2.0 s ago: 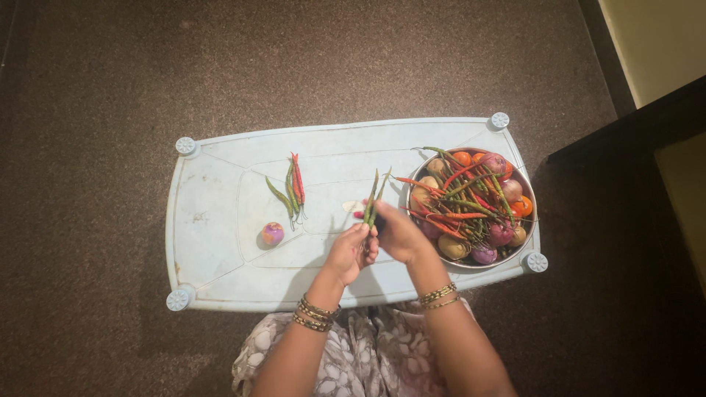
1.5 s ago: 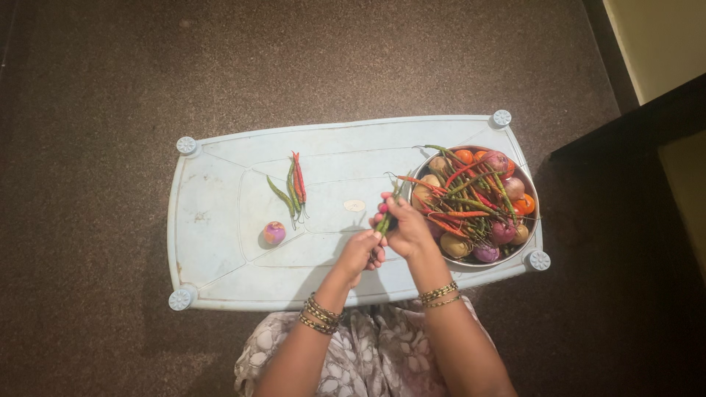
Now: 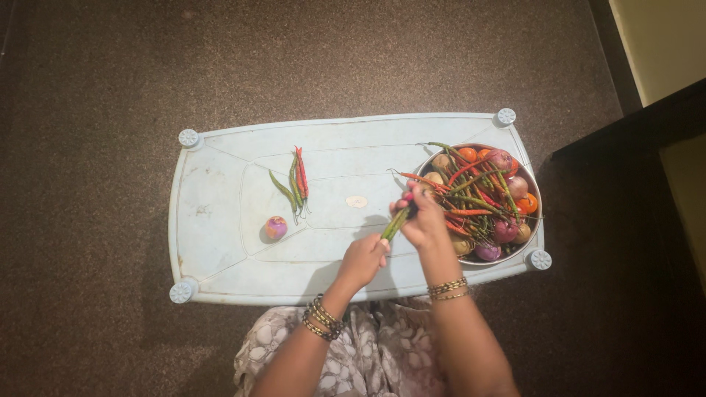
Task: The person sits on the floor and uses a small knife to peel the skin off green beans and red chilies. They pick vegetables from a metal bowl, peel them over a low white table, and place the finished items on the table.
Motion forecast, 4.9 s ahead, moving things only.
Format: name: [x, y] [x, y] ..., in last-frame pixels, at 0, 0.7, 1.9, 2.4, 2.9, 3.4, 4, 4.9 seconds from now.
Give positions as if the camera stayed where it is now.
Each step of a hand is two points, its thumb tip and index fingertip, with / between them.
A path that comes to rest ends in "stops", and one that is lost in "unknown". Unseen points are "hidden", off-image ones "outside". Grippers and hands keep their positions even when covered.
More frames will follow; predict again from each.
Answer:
small bunch of green chilies: [395, 224] [368, 196] [376, 198] [384, 205] [395, 221] [378, 198] [388, 220] [381, 221]
small dark cloth: [411, 210] hidden [386, 213] [386, 223] [413, 209] [374, 228] [394, 217] [388, 216]
left hand: [384, 243]/[385, 253] [365, 222]/[367, 231] [368, 223]/[376, 232] [374, 228]/[380, 238] [382, 237]/[386, 249] [369, 224]/[375, 234] [381, 233]/[383, 244] [375, 233]/[374, 242]
right hand: [419, 184]/[412, 184] [363, 214]/[356, 215] [394, 191]/[376, 197] [382, 200]/[376, 199] [420, 183]/[413, 182] [375, 207]/[364, 211] [395, 196]/[392, 194] [388, 194]/[384, 193]

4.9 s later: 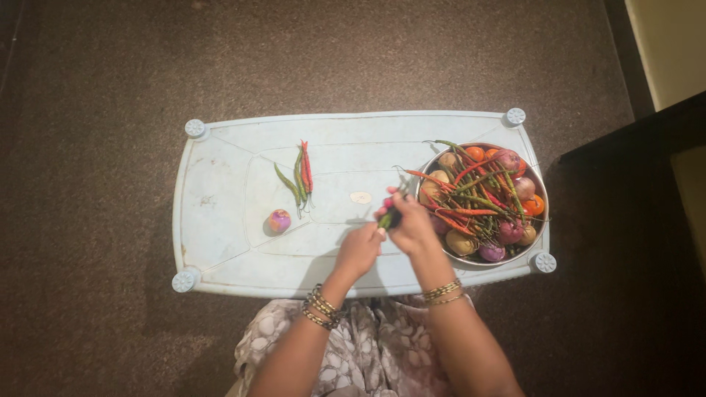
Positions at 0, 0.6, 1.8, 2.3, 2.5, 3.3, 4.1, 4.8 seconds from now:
small bunch of green chilies: [387, 218] [316, 173] [300, 179] stops
small dark cloth: [395, 214] [592, 227] [582, 217] [579, 217] [579, 219] [580, 220] [573, 213] [378, 217]
pair of orange-red chilies: [429, 179] [429, 179] [435, 181] [407, 176] [417, 174] [494, 216] [450, 221] [379, 196]
left hand: [381, 230]/[379, 239] [315, 192]/[313, 199] [411, 176]/[416, 172] [393, 180]/[391, 180] [409, 188]/[410, 183] [471, 219]/[480, 212] [438, 239]/[442, 233] [369, 229]/[373, 222]
right hand: [396, 192]/[392, 190] [623, 225]/[629, 216] [612, 213]/[614, 204] [610, 212]/[611, 203] [608, 214]/[611, 204] [610, 216]/[613, 207] [600, 206]/[601, 196] [369, 217]/[371, 208]

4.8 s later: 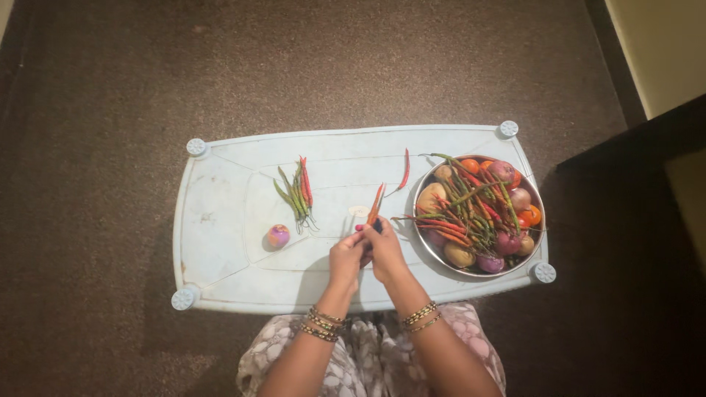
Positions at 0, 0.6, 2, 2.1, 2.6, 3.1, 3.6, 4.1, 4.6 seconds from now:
small dark cloth: [375, 227] [374, 232] [392, 232] [397, 230] [398, 214] [374, 221] [397, 213] [379, 229] [388, 235]
pair of orange-red chilies: [375, 206] [378, 209] [388, 226] [390, 233] [368, 208] [373, 205] [391, 233] [370, 208] [385, 222]
left hand: [367, 239]/[371, 233] [367, 242]/[366, 241] [377, 238]/[384, 249] [381, 240]/[388, 254] [366, 235]/[372, 243] [375, 241]/[370, 244] [389, 251]/[382, 250] [368, 236]/[368, 239] [380, 244]/[375, 239]
right hand: [366, 228]/[368, 218] [364, 230]/[364, 225] [392, 207]/[386, 205] [398, 204]/[392, 202] [426, 198]/[402, 201] [373, 220]/[367, 216] [396, 208]/[390, 205] [387, 206]/[374, 212] [385, 212]/[379, 210]

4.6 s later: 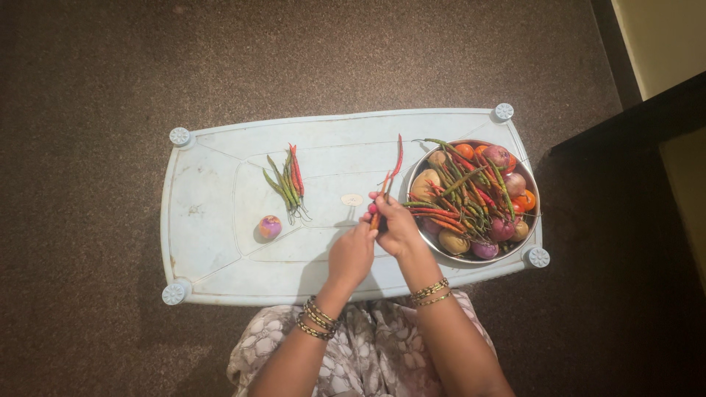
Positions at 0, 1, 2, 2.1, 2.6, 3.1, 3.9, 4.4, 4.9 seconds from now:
small dark cloth: [382, 222] [367, 213] [408, 197] [398, 202] hidden hidden [372, 222] [411, 206] hidden
pair of orange-red chilies: [378, 208] [363, 188] [386, 211] [371, 198] [370, 190] [390, 221] [376, 195] [392, 221] [361, 190]
left hand: [374, 232]/[368, 227] [360, 224]/[357, 226] [378, 237]/[373, 238] [367, 226]/[363, 228] [364, 225]/[361, 228] [386, 242]/[380, 244] [369, 227]/[364, 231] [381, 240]/[375, 242] [357, 220]/[357, 225]
right hand: [378, 198]/[373, 197] [361, 208]/[355, 206] [430, 182]/[413, 178] [417, 185]/[403, 180] [361, 212]/[354, 211] [394, 191]/[389, 186] [368, 205]/[363, 202] [419, 179]/[409, 179] [356, 212]/[346, 211]

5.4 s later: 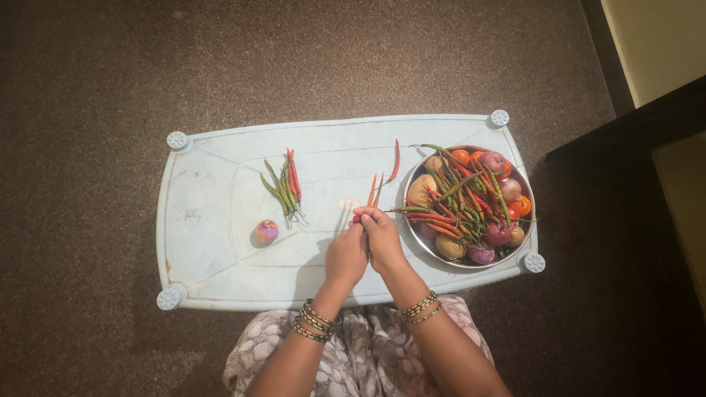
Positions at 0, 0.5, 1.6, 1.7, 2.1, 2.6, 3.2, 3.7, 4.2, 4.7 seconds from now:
small dark cloth: hidden hidden [390, 222] [397, 218] [390, 206] [369, 214] [397, 207] [360, 219] [386, 221] [365, 231]
pair of orange-red chilies: [373, 196] [385, 223] [385, 217] [386, 224] [370, 203] [367, 195] [379, 214] [369, 198] [381, 218] [367, 199]
left hand: [365, 230]/[362, 234] [381, 241]/[375, 245] [371, 231]/[377, 243] [374, 235]/[378, 247] [360, 226]/[366, 237] [363, 233]/[361, 235] [373, 237]/[368, 238] [360, 230]/[357, 233] [373, 236]/[367, 239] [358, 231]/[354, 233]
right hand: [362, 216]/[356, 212] [390, 199]/[385, 194] [394, 192]/[386, 189] [404, 189]/[396, 185] [413, 188]/[392, 191] [362, 212]/[356, 210] [416, 188]/[396, 191] [359, 212]/[353, 212] [389, 198]/[384, 197] [363, 208]/[354, 211]

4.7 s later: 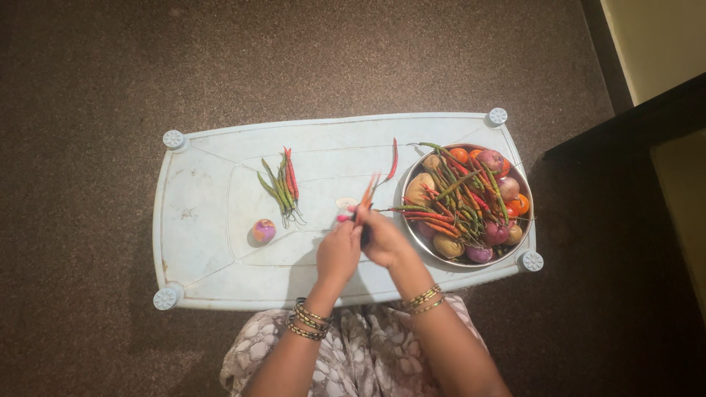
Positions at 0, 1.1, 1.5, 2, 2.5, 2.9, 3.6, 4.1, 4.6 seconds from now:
small dark cloth: [364, 230] [398, 206] [362, 227] [456, 190] [519, 201] [529, 198] [443, 193] [416, 201] [440, 194]
pair of orange-red chilies: [366, 198] [382, 212] [367, 199] [329, 193] [281, 181] stops
curved red chili: [395, 160] [395, 160] [395, 160] [395, 160] [395, 160] [395, 160] [359, 181] [369, 215] [360, 213]
single green chili: [413, 208] [413, 208] [413, 208] [413, 208] [413, 208] [413, 208] [413, 208] [401, 208] [421, 184]
left hand: [357, 230]/[353, 232] [370, 235]/[365, 237] [358, 231]/[355, 234] [325, 221]/[322, 229] [284, 205]/[277, 207] [386, 178]/[375, 173] [359, 202]/[352, 203] [377, 240]/[373, 236] [371, 228]/[373, 231]
right hand: [363, 208]/[354, 210] [412, 190]/[400, 189] [358, 213]/[353, 213] [472, 173]/[473, 170] [546, 191]/[542, 183] [555, 191]/[551, 182] [446, 199]/[439, 183] [415, 208]/[410, 199] [432, 196]/[436, 187]

